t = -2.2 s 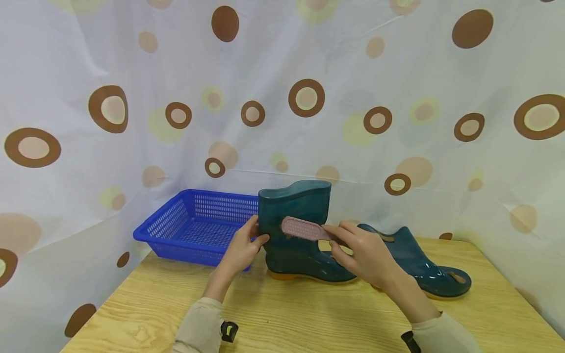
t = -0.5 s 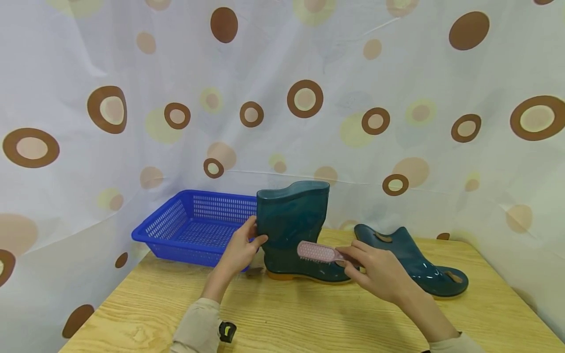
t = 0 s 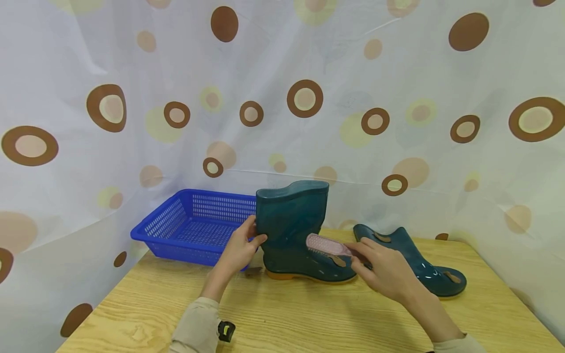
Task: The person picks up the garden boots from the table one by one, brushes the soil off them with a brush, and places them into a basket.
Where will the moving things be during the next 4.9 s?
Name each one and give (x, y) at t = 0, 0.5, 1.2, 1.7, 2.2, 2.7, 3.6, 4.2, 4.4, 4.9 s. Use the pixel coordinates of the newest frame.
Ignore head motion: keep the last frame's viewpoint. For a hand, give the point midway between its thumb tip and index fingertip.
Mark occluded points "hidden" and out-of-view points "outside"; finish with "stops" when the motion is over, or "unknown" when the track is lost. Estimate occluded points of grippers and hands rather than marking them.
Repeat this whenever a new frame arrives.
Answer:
pink scrub brush: (335, 248) (344, 248) (352, 259) (358, 260) (361, 259) (357, 263) (362, 257) (356, 259) (355, 260) (358, 256)
right hand: (352, 251) (360, 252) (366, 261) (371, 262) stops

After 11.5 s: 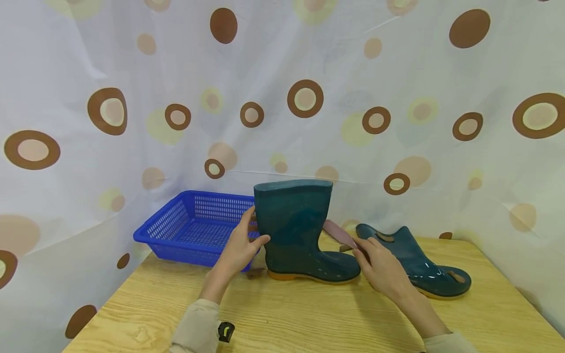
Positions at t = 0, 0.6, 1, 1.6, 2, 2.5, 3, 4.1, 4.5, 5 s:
teal rubber boot: (296, 235) (296, 235) (296, 236) (294, 237) (290, 241) (295, 256) (309, 270) (290, 277) stops
pink scrub brush: (344, 238) (344, 238) (344, 240) (343, 240) (342, 243) (346, 254) (350, 285) (335, 303) (332, 307) (331, 306)
left hand: (271, 217) (285, 195) (302, 196) (298, 198) (290, 205) (303, 215) (310, 215) (281, 209) (280, 208) (290, 218)
right hand: (356, 242) (354, 244) (355, 244) (355, 245) (356, 248) (356, 257) (358, 284) (350, 303) (347, 307) (345, 306)

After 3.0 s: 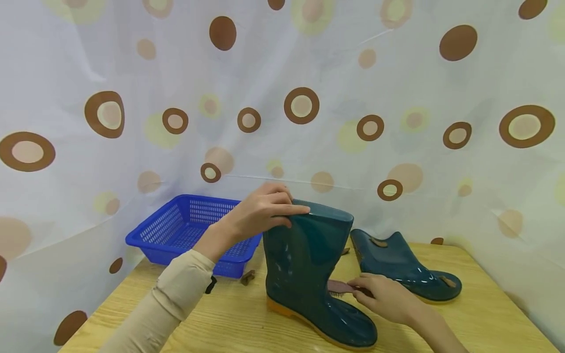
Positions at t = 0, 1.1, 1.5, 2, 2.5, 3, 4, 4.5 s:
teal rubber boot: (305, 274) (286, 280) (282, 280) (287, 281) (286, 281) (288, 283) (315, 281) (292, 269)
pink scrub brush: (344, 288) (330, 307) (327, 311) (326, 309) (323, 307) (324, 308) (361, 281) (362, 281)
left hand: (306, 218) (278, 212) (276, 211) (287, 222) (316, 239) (324, 251) (318, 242) (289, 216)
right hand: (353, 287) (345, 307) (342, 310) (340, 309) (336, 307) (336, 308) (374, 286) (374, 284)

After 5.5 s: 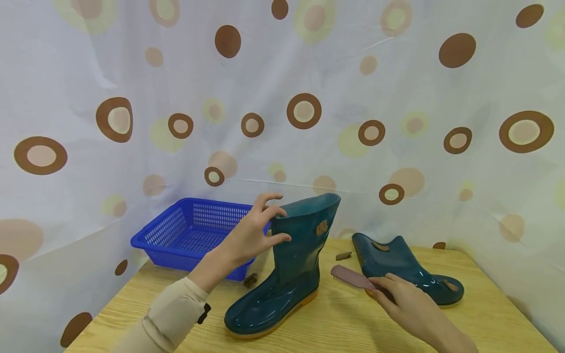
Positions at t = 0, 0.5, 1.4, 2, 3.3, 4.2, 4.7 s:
teal rubber boot: hidden (292, 270) (312, 276) (310, 276) hidden (310, 276) (309, 276)
pink scrub brush: hidden (357, 279) (369, 238) (355, 236) (348, 257) (354, 238) (346, 253)

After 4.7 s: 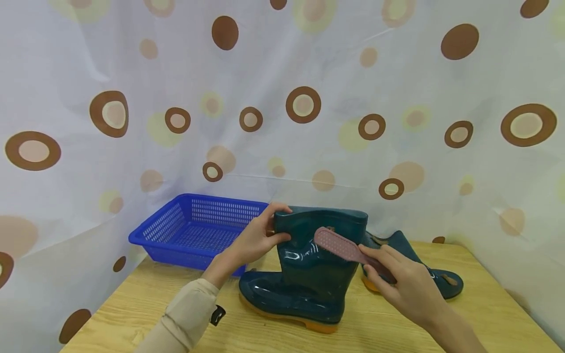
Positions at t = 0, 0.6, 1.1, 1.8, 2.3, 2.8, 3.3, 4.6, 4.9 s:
pink scrub brush: (346, 249) (343, 256) (341, 265) (348, 241) (346, 251) (347, 257) (349, 244) (351, 249) (351, 252)
right hand: (367, 256) (364, 261) (360, 266) (368, 247) (367, 255) (367, 261) (372, 250) (371, 254) (372, 259)

